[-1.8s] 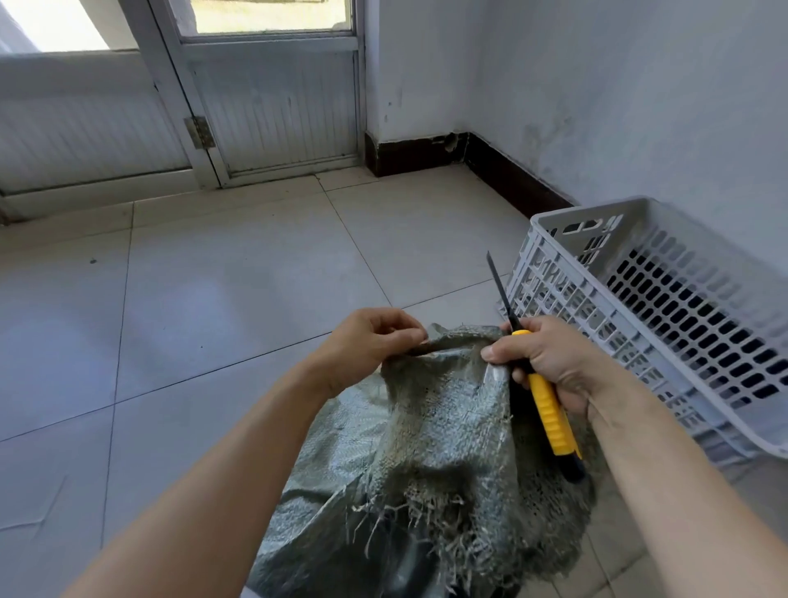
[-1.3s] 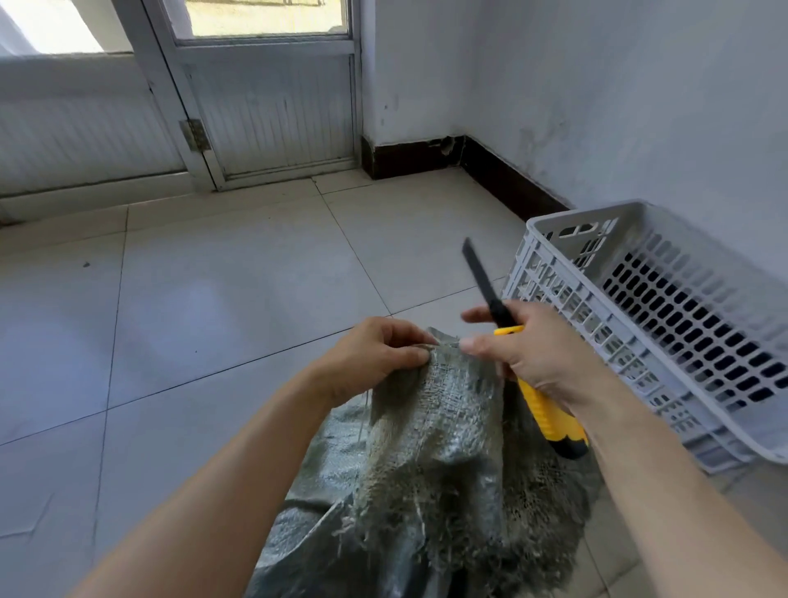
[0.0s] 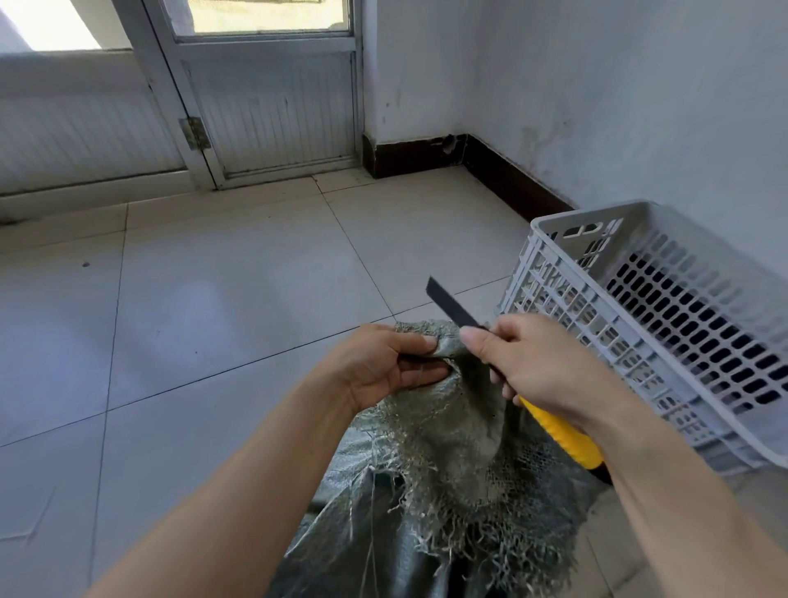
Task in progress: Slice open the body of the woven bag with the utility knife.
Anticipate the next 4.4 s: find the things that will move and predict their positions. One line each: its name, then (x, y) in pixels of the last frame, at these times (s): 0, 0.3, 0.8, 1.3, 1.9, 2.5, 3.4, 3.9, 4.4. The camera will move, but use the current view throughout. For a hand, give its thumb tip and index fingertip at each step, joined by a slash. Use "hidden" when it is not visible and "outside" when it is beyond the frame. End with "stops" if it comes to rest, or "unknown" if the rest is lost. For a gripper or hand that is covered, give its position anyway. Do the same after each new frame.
yellow and black utility knife: (539, 412) (534, 418) (527, 406) (523, 406) (519, 409) (542, 422) (542, 422) (503, 423) (539, 392)
left hand: (436, 349)/(441, 347) (431, 351)/(439, 350) (452, 340)/(450, 302) (440, 370)/(452, 364) (451, 359)/(449, 358) (425, 332)/(436, 338) (417, 317)/(431, 326) (439, 342)/(449, 347) (446, 345)/(447, 348)
right hand: (457, 327)/(486, 361) (455, 340)/(488, 357) (457, 360)/(459, 353) (457, 367)/(463, 357) (452, 368)/(460, 357) (456, 344)/(485, 374) (457, 351)/(490, 383) (451, 326)/(463, 361) (476, 321)/(489, 329)

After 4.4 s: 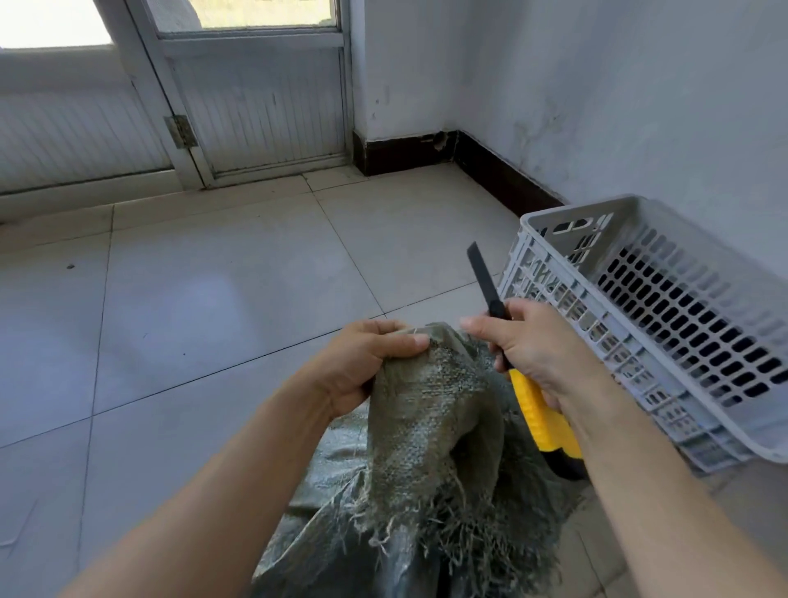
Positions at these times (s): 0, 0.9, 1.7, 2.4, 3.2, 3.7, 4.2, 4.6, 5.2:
green woven bag: (419, 475) (390, 480) (386, 467) (379, 473) (393, 483) (395, 488) (387, 482) (388, 482) (387, 491)
yellow and black utility knife: (524, 390) (519, 407) (563, 405) (580, 431) (575, 418) (569, 425) (561, 429) (559, 409) (541, 413)
left hand: (430, 343)/(431, 347) (330, 326)/(297, 337) (354, 356)/(361, 368) (233, 344)/(242, 343) (371, 382)/(351, 389) (445, 402)/(442, 374) (402, 376)/(420, 347) (384, 372)/(392, 364) (460, 379)/(454, 388)
right hand: (461, 319)/(475, 326) (445, 370)/(459, 368) (514, 383)/(503, 369) (523, 441)/(522, 432) (508, 411)/(509, 395) (494, 413)/(495, 393) (491, 408)/(497, 397) (494, 375)/(507, 369) (464, 381)/(472, 378)

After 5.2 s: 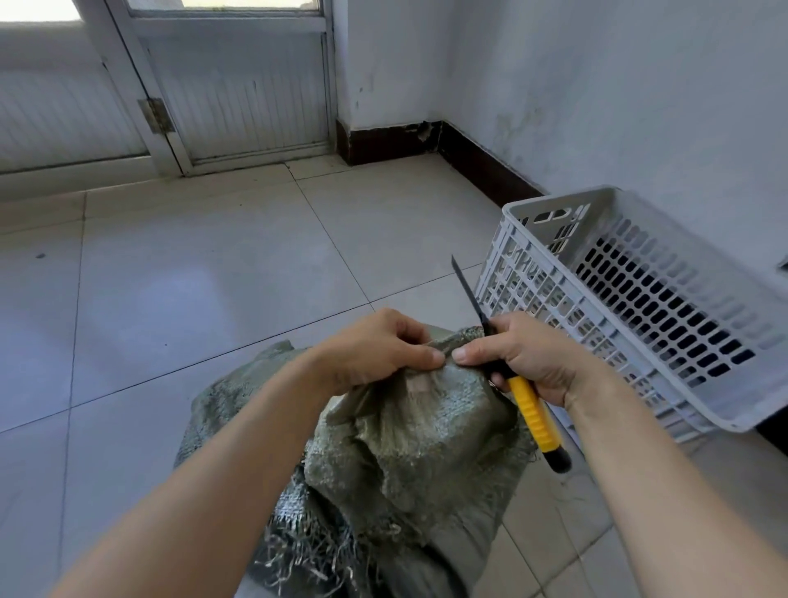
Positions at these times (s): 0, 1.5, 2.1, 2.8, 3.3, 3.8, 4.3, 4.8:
yellow and black utility knife: (521, 388) (566, 395) (531, 400) (485, 413) (533, 389) (511, 395) (569, 398) (565, 398)
left hand: (445, 358)/(439, 367) (407, 337)/(406, 349) (402, 331)/(407, 336) (397, 313)/(405, 330) (427, 343)/(424, 358) (434, 342)/(445, 361) (417, 323)/(422, 338) (419, 322)/(425, 340)
right hand: (449, 360)/(457, 357) (457, 357)/(503, 367) (439, 348)/(475, 366) (426, 331)/(453, 367) (466, 312)/(484, 330) (437, 350)/(446, 348) (468, 351)/(511, 372) (462, 348)/(500, 373)

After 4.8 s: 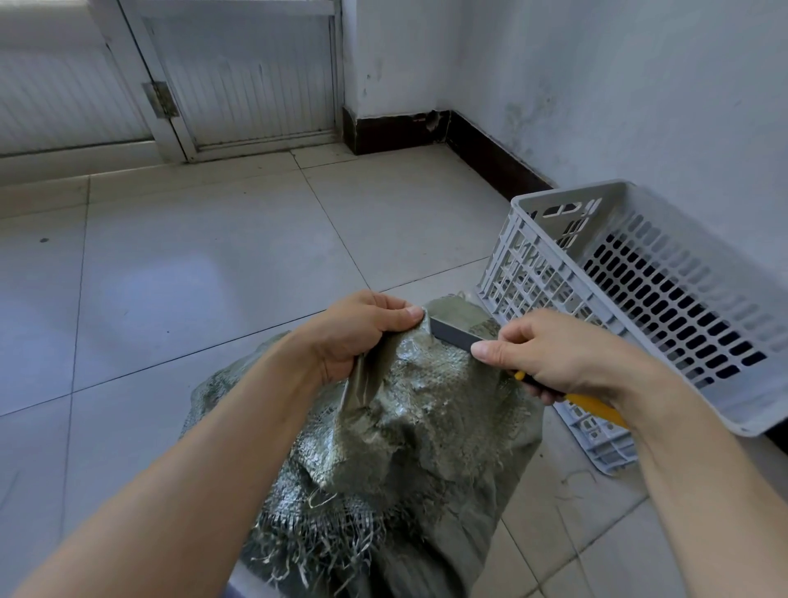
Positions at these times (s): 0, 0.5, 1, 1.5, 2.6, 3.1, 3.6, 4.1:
yellow and black utility knife: hidden hidden (524, 415) hidden hidden hidden hidden (587, 371)
left hand: (423, 315)/(429, 335) (424, 315)/(433, 334) (411, 301)/(423, 321) (410, 299)/(413, 317) (425, 307)/(434, 318) (422, 310)/(436, 326) (425, 326)/(421, 338) (425, 376)/(454, 379)
right hand: (467, 344)/(506, 371) (462, 344)/(502, 372) (440, 326)/(460, 364) (453, 324)/(494, 360) (458, 310)/(478, 346) (461, 331)/(502, 360) (479, 321)/(521, 354) (467, 352)/(484, 349)

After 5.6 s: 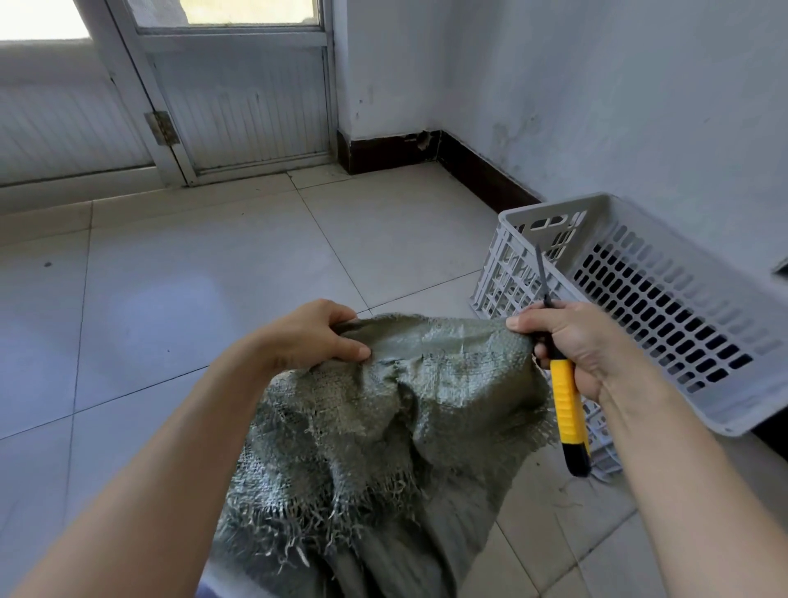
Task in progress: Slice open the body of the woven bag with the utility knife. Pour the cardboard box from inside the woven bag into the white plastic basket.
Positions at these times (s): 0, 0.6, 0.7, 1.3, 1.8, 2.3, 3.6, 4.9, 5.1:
green woven bag: (376, 450) (375, 446) (377, 447) (391, 449) (399, 407) (393, 346) hidden hidden hidden
yellow and black utility knife: (561, 374) (572, 424) (559, 474) (547, 588) stops
left hand: (372, 354)/(357, 351) (343, 330)/(334, 329) (352, 324)/(344, 326) (395, 347)/(395, 339) (408, 230)/(397, 264) (387, 157)/(375, 188) outside unknown
right hand: (505, 325)/(519, 321) (531, 350)/(542, 374) (524, 411)/(540, 430) (536, 405)/(531, 405) (515, 253)/(510, 251) (573, 157)/(581, 152) unknown

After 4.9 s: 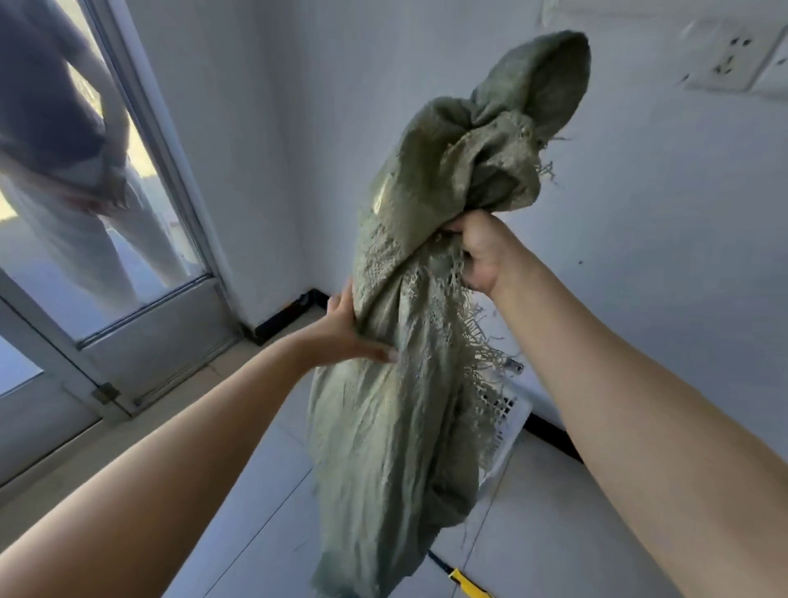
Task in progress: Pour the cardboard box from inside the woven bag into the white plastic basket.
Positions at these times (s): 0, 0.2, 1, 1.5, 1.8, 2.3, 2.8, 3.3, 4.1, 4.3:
green woven bag: (412, 351) (433, 326) (435, 281) (454, 325) (444, 339) (425, 362) (420, 373) (422, 382) (440, 374) (439, 379)
left hand: (398, 363)/(363, 283) (432, 277)/(425, 264) (470, 230)/(469, 231) (411, 301)/(422, 295) (428, 298)/(431, 304) (423, 318)/(427, 325) (429, 323)/(431, 320) (418, 348)/(429, 341) (406, 340)/(418, 344) (410, 350)/(422, 348)
right hand: (428, 227)/(413, 223) (430, 192)/(413, 198) (471, 258)/(474, 261) (480, 298)/(484, 306) (472, 327)/(479, 339) (456, 336)/(478, 354) (436, 404)/(451, 437) (430, 415)/(426, 437) (432, 410)/(452, 408) (440, 425)/(457, 418)

